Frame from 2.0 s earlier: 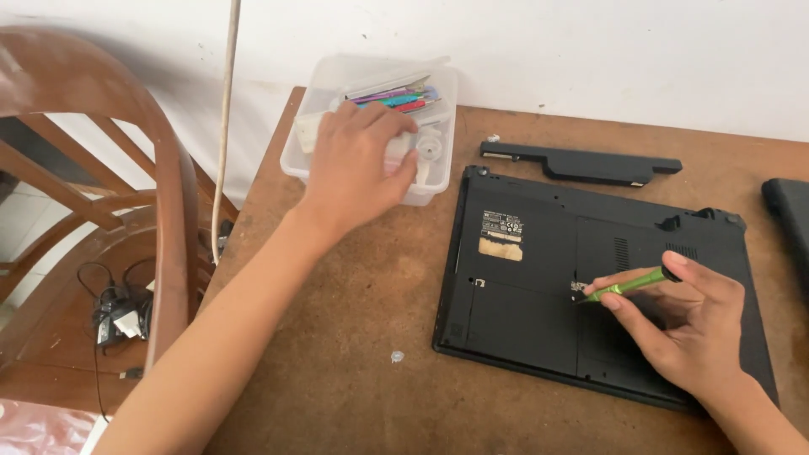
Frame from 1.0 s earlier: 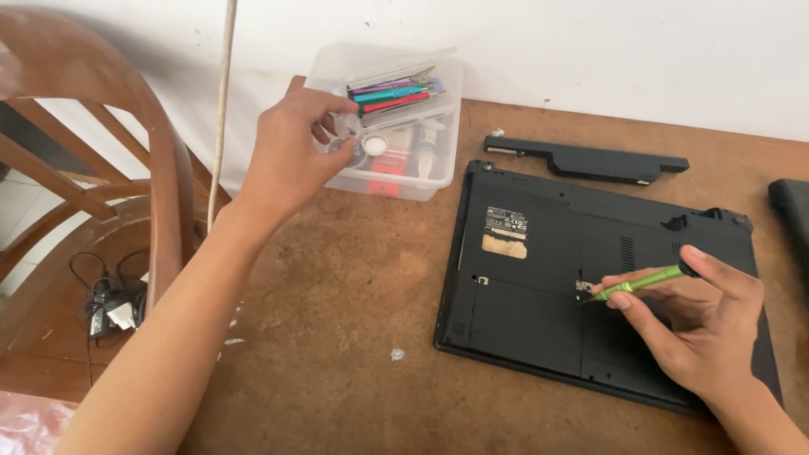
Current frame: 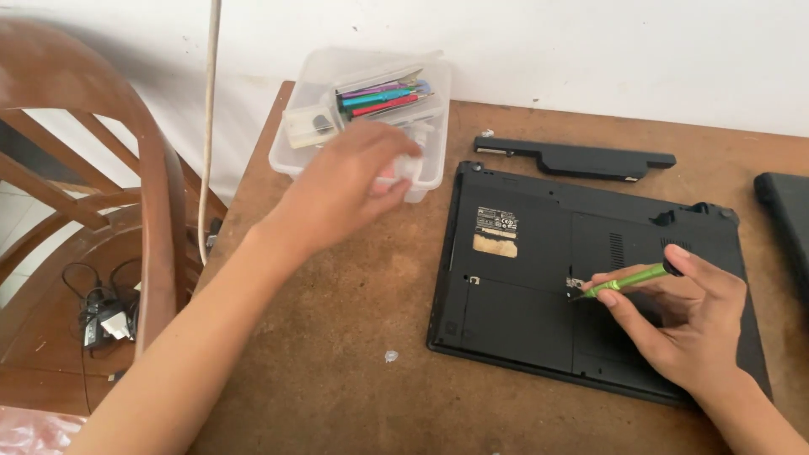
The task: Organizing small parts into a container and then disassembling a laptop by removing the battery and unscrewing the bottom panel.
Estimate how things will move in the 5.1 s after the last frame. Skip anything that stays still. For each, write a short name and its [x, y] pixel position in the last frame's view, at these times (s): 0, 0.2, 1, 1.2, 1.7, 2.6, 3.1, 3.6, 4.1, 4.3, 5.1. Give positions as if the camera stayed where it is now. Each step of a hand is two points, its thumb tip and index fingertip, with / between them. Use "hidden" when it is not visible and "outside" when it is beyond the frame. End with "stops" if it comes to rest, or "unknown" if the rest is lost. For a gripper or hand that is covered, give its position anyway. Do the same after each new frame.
small clear plastic cup: [404, 167] [380, 146] [407, 163] [407, 163] [407, 163] [407, 163] [407, 163] [407, 163] [531, 232] stops
left hand: [404, 175]/[413, 151] [394, 155]/[380, 135] [373, 159]/[363, 143] [374, 160]/[363, 161] [379, 164]/[372, 128] [417, 196]/[420, 185] [512, 317]/[510, 240] [433, 169]/[409, 135] [538, 242]/[541, 215] [537, 262]/[544, 206] [498, 297]/[507, 228]
right hand: [610, 297]/[673, 238] [612, 297]/[673, 238] [612, 299]/[674, 238] [612, 300]/[673, 237] [613, 300]/[675, 239] [610, 304]/[670, 247] [603, 294]/[648, 254] [614, 293]/[661, 244] [609, 294]/[661, 247] [610, 292]/[660, 236] [612, 290]/[661, 230]

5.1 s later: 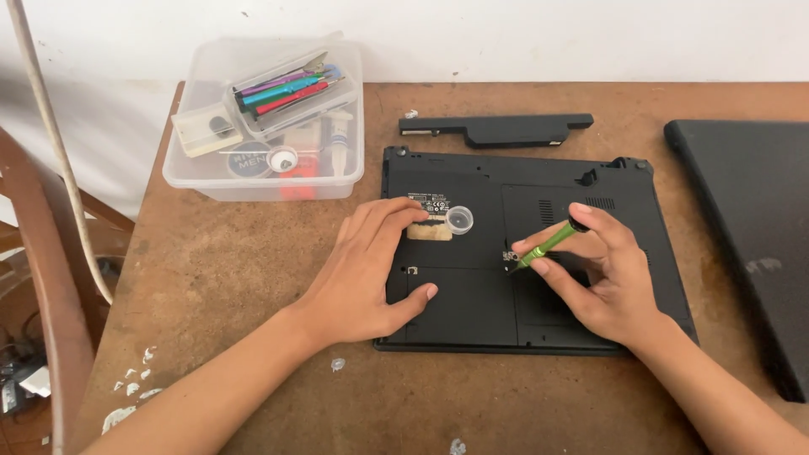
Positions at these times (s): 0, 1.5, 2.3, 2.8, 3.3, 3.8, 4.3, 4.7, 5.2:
green precision screwdriver: [549, 244] [538, 234] [543, 241] [545, 233] [555, 231] [540, 229] [521, 238] [523, 235] [515, 206]
left hand: [429, 289]/[428, 217] [455, 290]/[452, 198] unknown
right hand: [539, 263]/[572, 197] [532, 257]/[547, 192] [531, 258]/[550, 204] [544, 246]/[563, 195] [553, 241]/[588, 180] [533, 249]/[517, 247] [513, 273]/[507, 267] [510, 276]/[506, 260] [502, 239]/[503, 237]

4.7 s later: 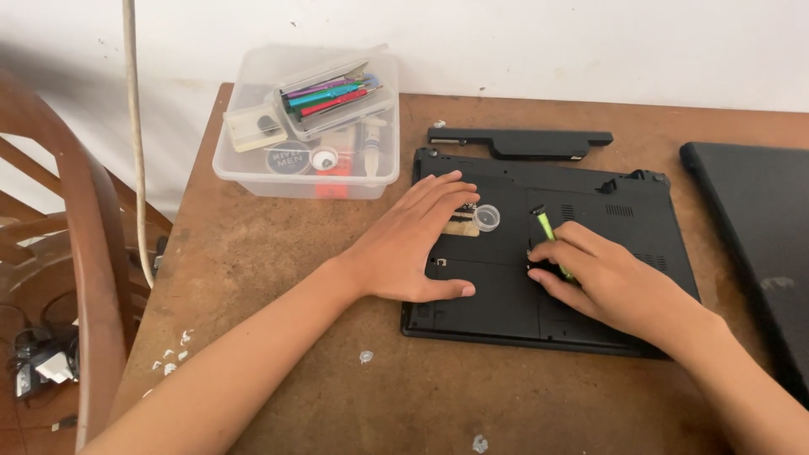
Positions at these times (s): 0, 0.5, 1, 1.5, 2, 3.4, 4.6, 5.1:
green precision screwdriver: [552, 240] [546, 212] [515, 186] [485, 211] [477, 234] [457, 233] [464, 236] [464, 233]
left hand: [477, 292]/[477, 196] [479, 299]/[479, 198] [475, 302]/[469, 199] [454, 309]/[449, 196] [440, 316]/[437, 192] [445, 312]/[443, 190] stops
right hand: [538, 278]/[534, 264] [531, 243]/[532, 241] [501, 205]/[494, 204] [475, 225]/[528, 170] [455, 248]/[458, 229] [453, 254]/[469, 200] [450, 258]/[471, 215] [458, 252]/[484, 201]

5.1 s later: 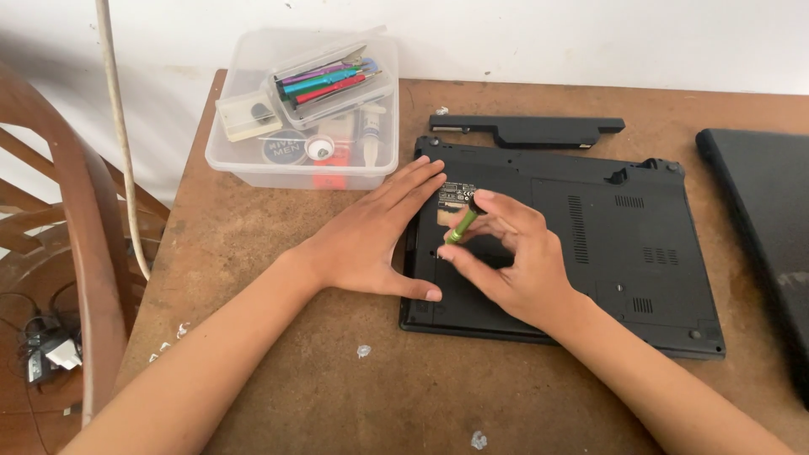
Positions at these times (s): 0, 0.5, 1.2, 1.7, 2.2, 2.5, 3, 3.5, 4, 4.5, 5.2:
green precision screwdriver: [463, 225] [465, 222] [463, 217] [461, 225] [471, 215] [489, 201] [445, 223] [508, 171] [650, 147] [601, 138] [591, 148]
right hand: [457, 245]/[484, 190] [455, 248]/[482, 184] [456, 245]/[479, 179] [455, 251]/[476, 188] [465, 238]/[496, 169] [484, 226]/[489, 199] [446, 254]/[446, 249] [503, 205]/[499, 199] [634, 160]/[645, 143] [586, 148]/[639, 112] [570, 159]/[622, 135]

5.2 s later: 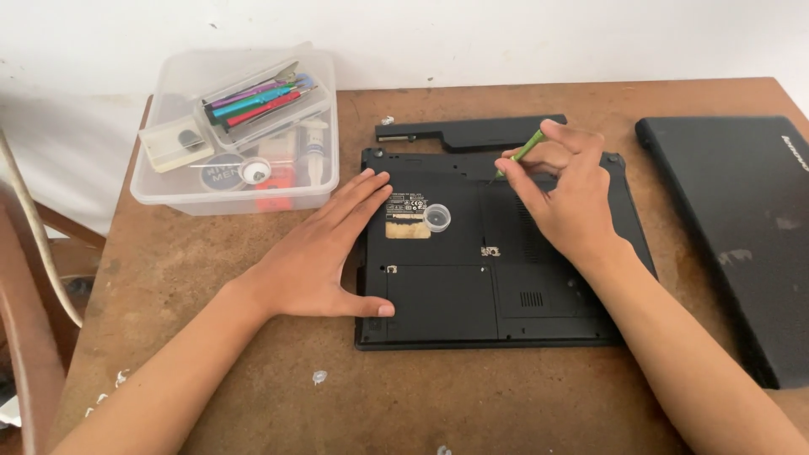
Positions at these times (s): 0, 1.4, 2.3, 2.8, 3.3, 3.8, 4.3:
right hand: [505, 164]/[549, 137] [497, 172]/[532, 117] [502, 165]/[536, 109] [501, 169]/[531, 115] [504, 168]/[533, 113] [507, 163]/[535, 107] [502, 163]/[542, 111]

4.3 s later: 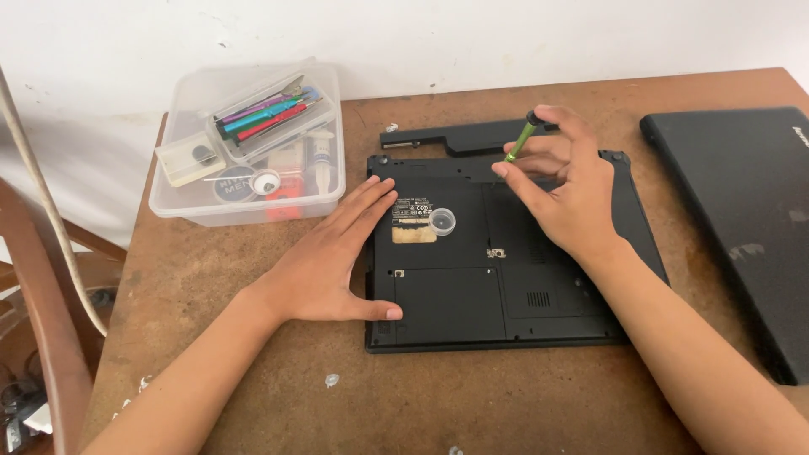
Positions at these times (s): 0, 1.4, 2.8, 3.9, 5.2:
green precision screwdriver: [518, 144] [516, 146] [498, 166] [548, 211] [522, 228]
right hand: [504, 165]/[540, 114] [508, 167]/[537, 110] [457, 207]/[472, 158] [530, 228]/[577, 194] [508, 250]/[544, 197]

